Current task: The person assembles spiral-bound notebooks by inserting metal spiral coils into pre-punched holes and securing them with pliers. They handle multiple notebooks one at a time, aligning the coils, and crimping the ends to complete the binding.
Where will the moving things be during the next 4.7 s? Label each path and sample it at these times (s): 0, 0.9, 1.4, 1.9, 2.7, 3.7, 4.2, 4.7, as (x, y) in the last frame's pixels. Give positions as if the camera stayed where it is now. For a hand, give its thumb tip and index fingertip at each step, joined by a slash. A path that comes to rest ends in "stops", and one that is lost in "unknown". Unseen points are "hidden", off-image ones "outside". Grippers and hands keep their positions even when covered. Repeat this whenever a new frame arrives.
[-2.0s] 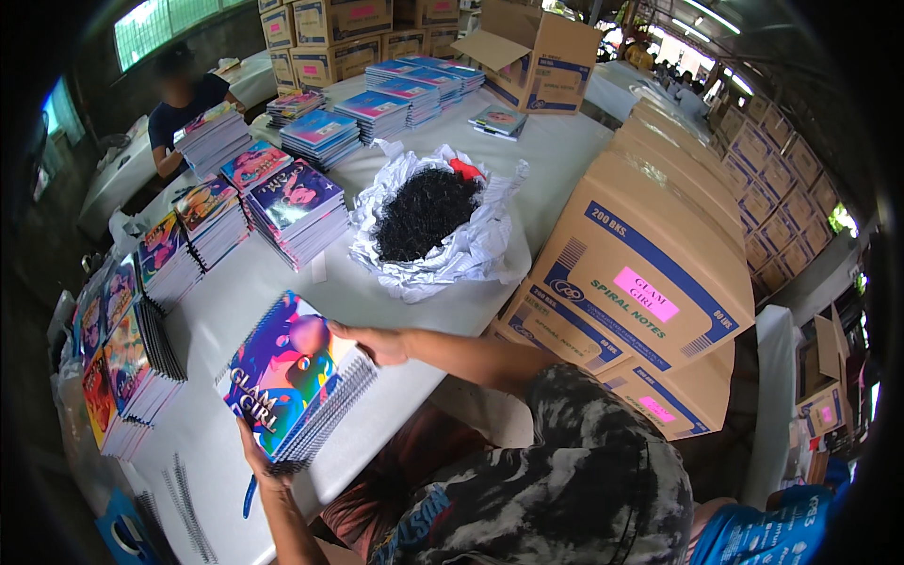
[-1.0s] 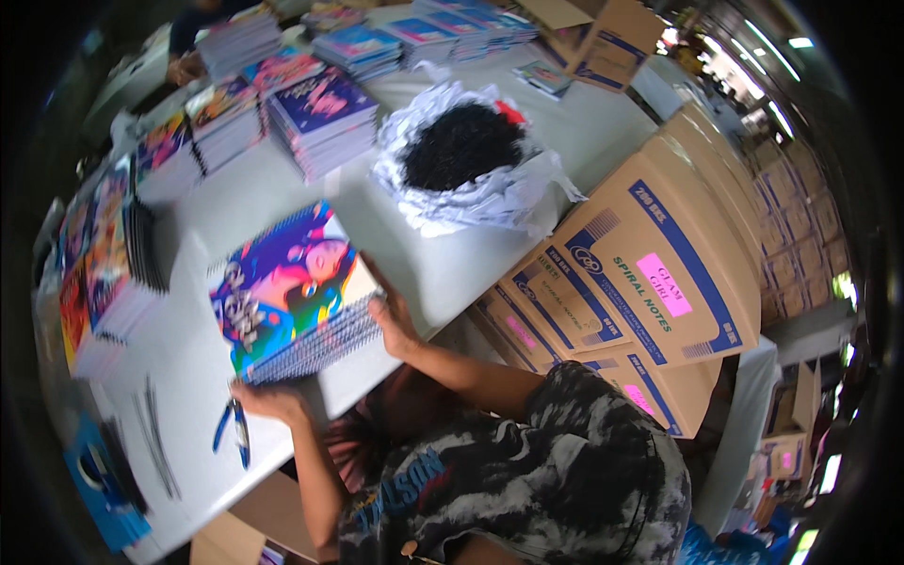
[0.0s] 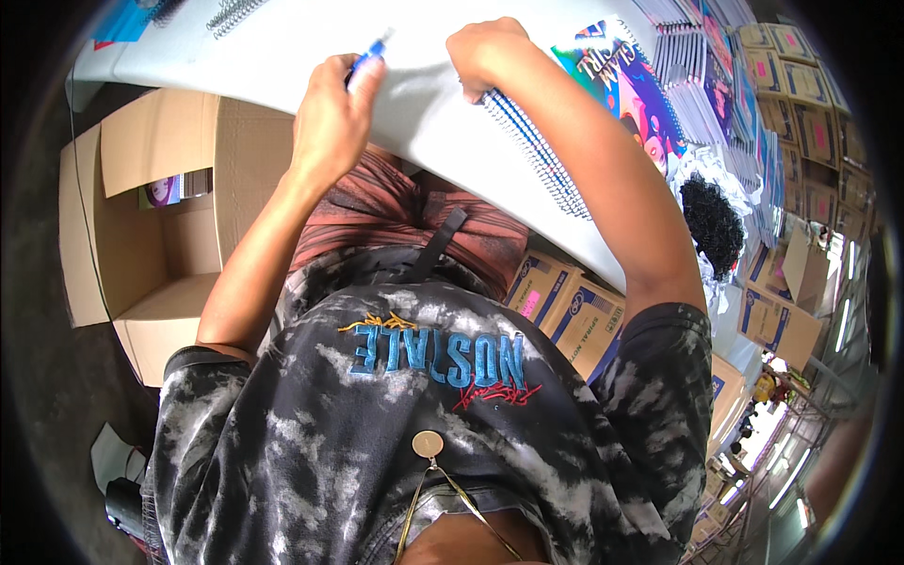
blue-handled pliers: (367, 59) (462, 145) (462, 134) (462, 144) (467, 138) (478, 124) (493, 124) (506, 117)
left hand: (387, 78)/(369, 69) (465, 105)/(497, 147) (458, 103)/(484, 142) (461, 103)/(492, 149) (464, 102)/(492, 144) (460, 90)/(487, 136) (475, 86)/(501, 133) (484, 77)/(511, 125)
right hand: (474, 90)/(476, 67) (471, 76)/(474, 70) (475, 75)/(479, 67) (474, 71)/(476, 62) (474, 61)/(474, 57) (468, 53)/(479, 47) (469, 50)/(478, 46) (466, 44)/(470, 41)

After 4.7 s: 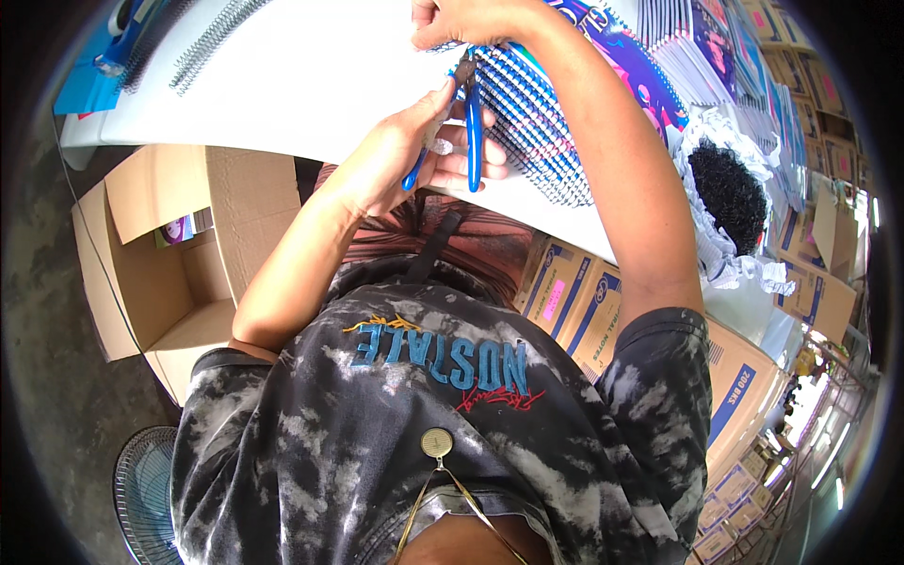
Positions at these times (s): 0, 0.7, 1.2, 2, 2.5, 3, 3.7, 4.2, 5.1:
stack of Glam Girl spiral notebooks: (568, 96) (575, 95) (583, 94) (583, 94) (586, 90) (577, 89) (580, 93) stops
blue-handled pliers: (455, 120) (466, 109) (434, 144) (409, 149) (468, 112) (453, 121) (443, 97) (436, 132) (415, 138)
left hand: (443, 78)/(488, 121) (446, 62)/(495, 108) (390, 103)/(430, 133) (377, 118)/(410, 141) (431, 68)/(500, 115) (433, 75)/(489, 122) (443, 102)/(433, 128) (427, 97)/(451, 130) (408, 98)/(448, 140)
right hand: (430, 45)/(436, 41) (419, 31)/(425, 31) (730, 13)/(726, 12) (754, 129)/(756, 124) (523, 72)/(521, 58) (515, 81)/(522, 61) (507, 95)/(525, 59) (502, 104)/(521, 56) (491, 114)/(514, 51)

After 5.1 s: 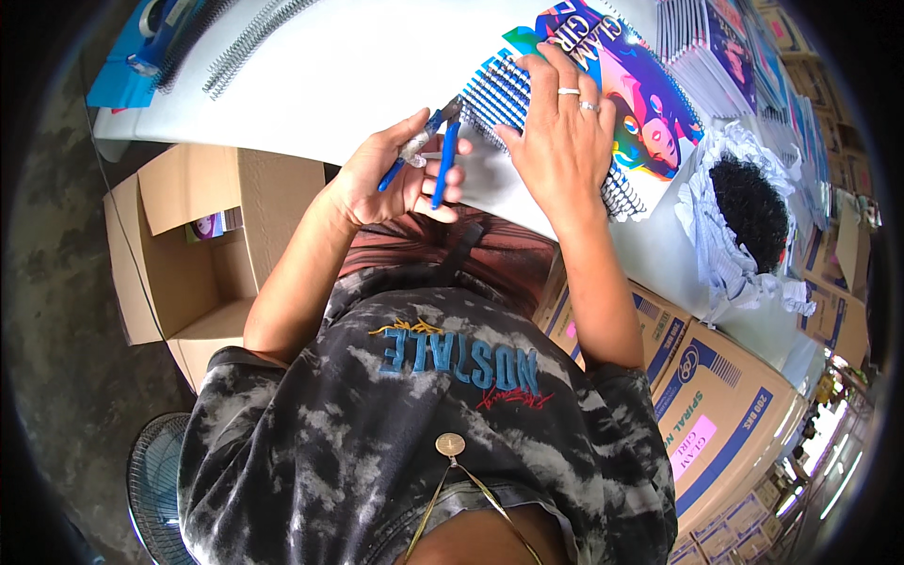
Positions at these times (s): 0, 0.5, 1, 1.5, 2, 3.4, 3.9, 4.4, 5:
stack of Glam Girl spiral notebooks: (590, 110) (589, 110) (585, 113) (586, 115) (585, 114) (537, 39) (542, 52) outside outside
blue-handled pliers: (431, 148) (437, 151) (435, 131) (422, 150) (423, 154) (342, 76) stops
left hand: (427, 110)/(467, 152) (439, 126)/(446, 158) (437, 122)/(433, 162) (415, 107)/(458, 154) (431, 115)/(448, 163) outside (456, 120)/(455, 67) (479, 16)/outside (487, 20)/outside
right hand: (507, 126)/(525, 64) (501, 123)/(524, 56) (511, 104)/(519, 64) (494, 122)/(516, 59) (501, 116)/(510, 60) (625, 82)/(592, 64) (546, 142)/(589, 93) (529, 19)/outside outside

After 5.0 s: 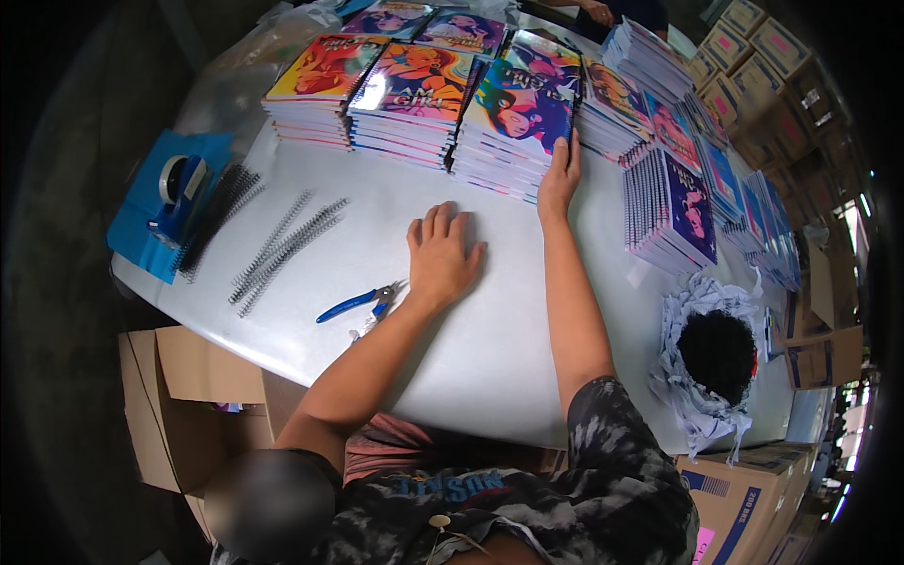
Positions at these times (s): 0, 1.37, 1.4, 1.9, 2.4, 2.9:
blue plastic sheet: (167, 202) (170, 201) (173, 199) (173, 198) (172, 198) (139, 256)
left hand: (477, 246)/(460, 214) (136, 221)/(116, 238) (142, 219)/(123, 234) (171, 235)/(167, 207) (161, 230)/(150, 223) (171, 322)/(145, 323)
right hand: (558, 144)/(577, 133) (377, 267)/(393, 222) (377, 267)/(394, 222) unknown

